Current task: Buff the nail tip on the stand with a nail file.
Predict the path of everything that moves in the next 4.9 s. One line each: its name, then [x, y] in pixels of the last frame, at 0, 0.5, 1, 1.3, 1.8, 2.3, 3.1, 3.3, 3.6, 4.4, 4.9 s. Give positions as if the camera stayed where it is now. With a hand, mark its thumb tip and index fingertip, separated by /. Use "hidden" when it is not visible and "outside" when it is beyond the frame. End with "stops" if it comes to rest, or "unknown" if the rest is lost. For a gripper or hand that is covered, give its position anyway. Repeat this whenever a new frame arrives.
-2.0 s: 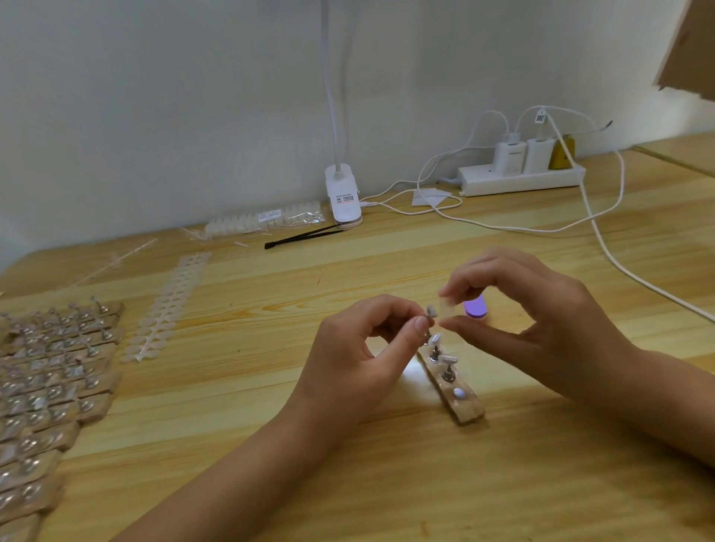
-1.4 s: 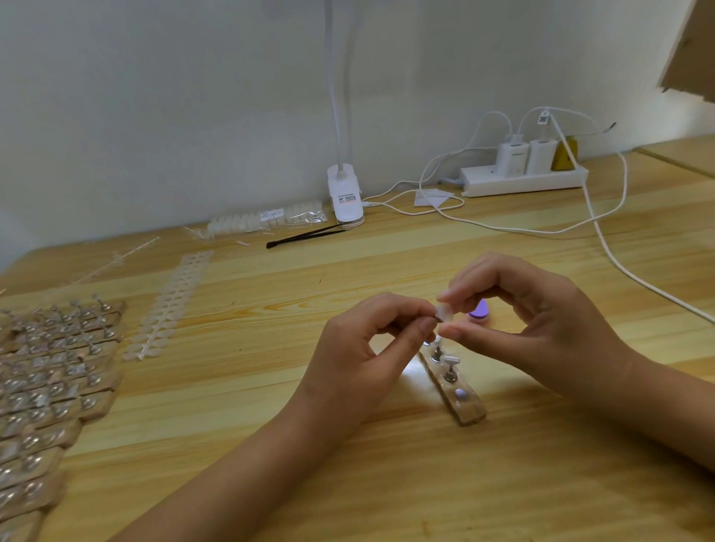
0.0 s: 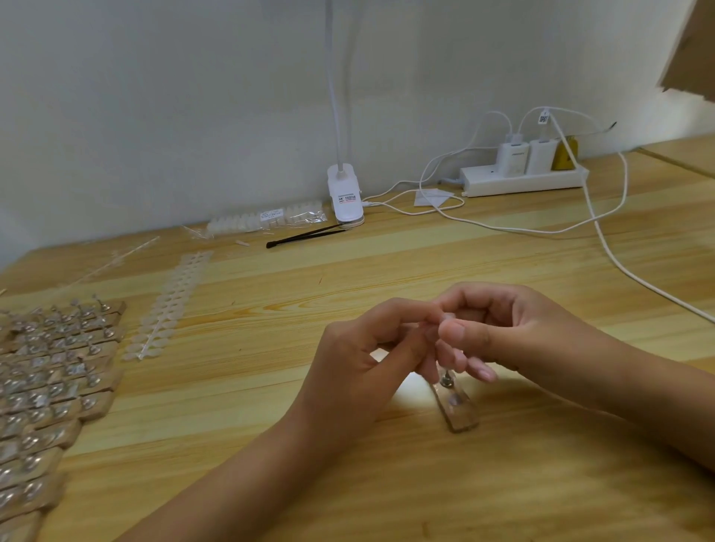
pink and purple nail buffer: [479, 305] [479, 305] [479, 305] [479, 305] [456, 283] [447, 315] [445, 319] [445, 318] [450, 306] [451, 299] [449, 305]
translucent nail tip: [448, 317] [446, 318] [443, 318] [428, 300] [411, 288] [425, 301] stops
small metal nail stand: hidden hidden hidden [428, 313] [414, 303] hidden hidden hidden hidden hidden hidden
left hand: [434, 326]/[451, 314] [434, 329]/[453, 319] [432, 321]/[448, 317] [426, 308]/[434, 305] [413, 303]/[422, 292] [424, 318]/[424, 310] [425, 320]/[418, 318] [428, 316]/[418, 319] [425, 316]/[420, 320] [421, 315]/[413, 314] [422, 315]/[414, 317]
right hand: [434, 331]/[419, 335] [446, 332]/[439, 343] [459, 301]/[429, 332] [462, 300]/[452, 284] [453, 307]/[445, 265] [449, 339]/[452, 295] [441, 341]/[442, 299] [440, 342]/[445, 300] [445, 332]/[450, 288] stops

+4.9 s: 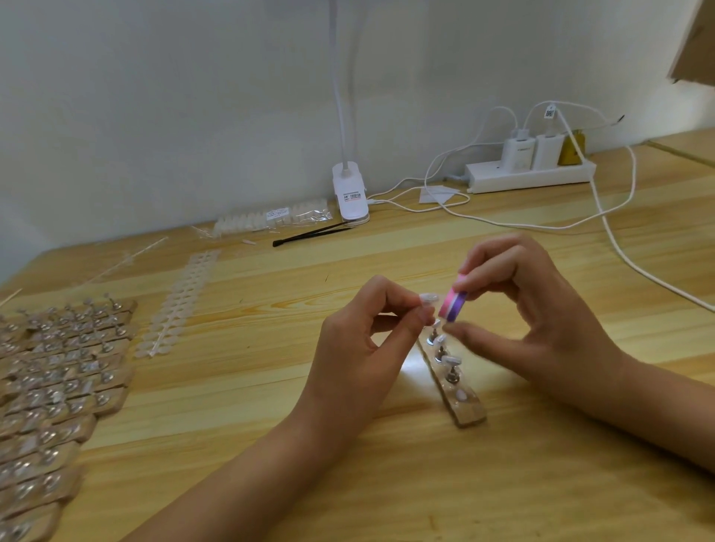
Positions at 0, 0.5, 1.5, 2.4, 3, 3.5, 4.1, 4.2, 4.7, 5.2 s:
pink and purple nail buffer: [454, 301] [439, 325] [451, 292] [449, 309] [446, 321] [478, 256] [455, 300] [455, 299] [451, 305] [444, 321]
left hand: [427, 312]/[419, 313] [428, 313]/[423, 314] [424, 308]/[433, 297] [432, 311]/[445, 300] [435, 307]/[442, 296] [438, 310]/[455, 299] [427, 307]/[435, 298] [426, 304]/[439, 296] [434, 311]/[435, 306] [433, 311]/[432, 314]
right hand: [447, 330]/[453, 287] [438, 340]/[446, 304] [452, 321]/[450, 283] [448, 333]/[456, 297] [445, 337]/[447, 302] [474, 273]/[479, 248] [455, 326]/[453, 285] [455, 323]/[453, 282] [448, 332]/[450, 292] [440, 341]/[449, 303]

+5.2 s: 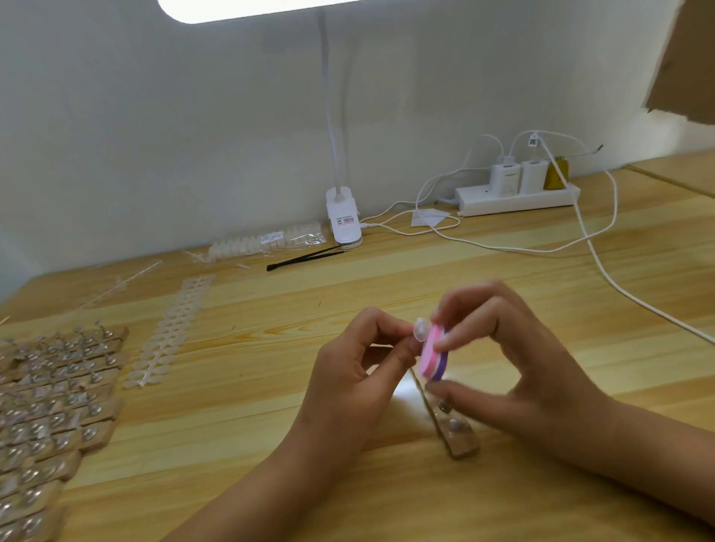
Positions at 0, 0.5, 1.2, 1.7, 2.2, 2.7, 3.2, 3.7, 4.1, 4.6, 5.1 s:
pink and purple nail buffer: [433, 352] [434, 348] [462, 312] [451, 323] [449, 342] [450, 334] [451, 317] [446, 329] [449, 363] [455, 359] [470, 307]
translucent nail tip: [421, 329] [423, 330] [427, 326] [433, 338] [434, 341] [438, 340] [428, 336] [421, 331] [428, 339] [432, 342] [450, 356]
small metal nail stand: hidden hidden [426, 344] [429, 352] [428, 351] [427, 351] [427, 351] hidden hidden hidden [447, 365]
left hand: [423, 340]/[422, 344] [426, 340]/[422, 343] [421, 341]/[431, 329] [427, 347]/[432, 343] [427, 349]/[431, 348] [427, 352]/[429, 351] [425, 346]/[427, 344] [422, 342]/[421, 338] [422, 349]/[427, 344] [425, 352]/[425, 349] [437, 364]/[437, 356]
right hand: [431, 372]/[438, 334] [427, 372]/[439, 332] [476, 286]/[453, 299] [463, 301]/[447, 311] [458, 317]/[445, 331] [457, 311]/[444, 321] [471, 296]/[458, 302] [458, 309]/[447, 314] [447, 330]/[440, 336] [450, 330]/[448, 333] [473, 288]/[466, 291]

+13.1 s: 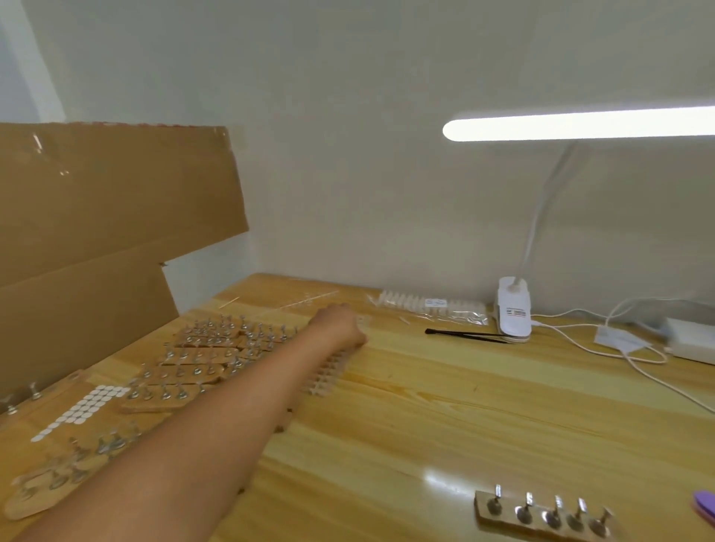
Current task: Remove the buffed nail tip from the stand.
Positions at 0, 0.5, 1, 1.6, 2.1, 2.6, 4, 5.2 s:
strip of clear nail tips: hidden hidden hidden [500, 376] [518, 389] [566, 438] [529, 404] [563, 420]

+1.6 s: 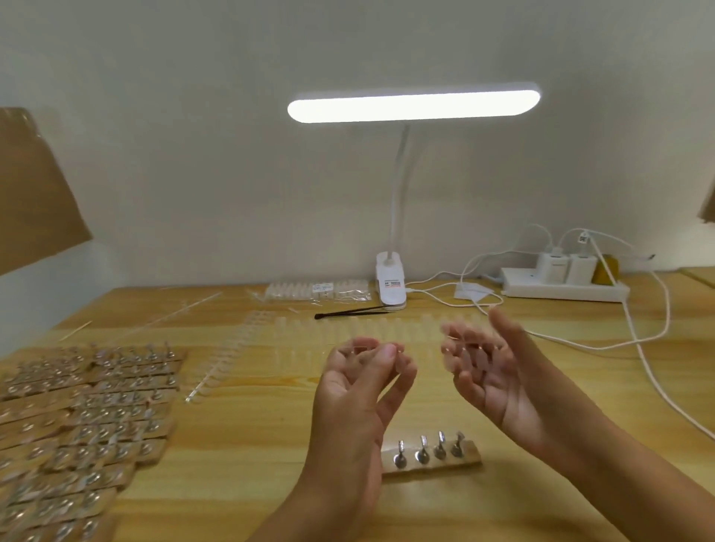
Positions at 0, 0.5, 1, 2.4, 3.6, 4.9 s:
cardboard base with nail stands: [430, 458] [430, 458] [430, 458] [430, 458] [430, 458] [394, 460]
strip of clear nail tips: [363, 344] [375, 353] [413, 385] [393, 363] [416, 370] [300, 374]
left hand: [393, 350]/[380, 342] [414, 357]/[410, 342] [480, 397]/[464, 341] [417, 377]/[412, 355] [435, 386]/[445, 390] [321, 364]/[321, 360]
right hand: [480, 312]/[435, 329] [435, 346]/[430, 345] [442, 329]/[451, 330] [425, 383]/[413, 356] [457, 397]/[444, 377] [363, 457]/[363, 436]

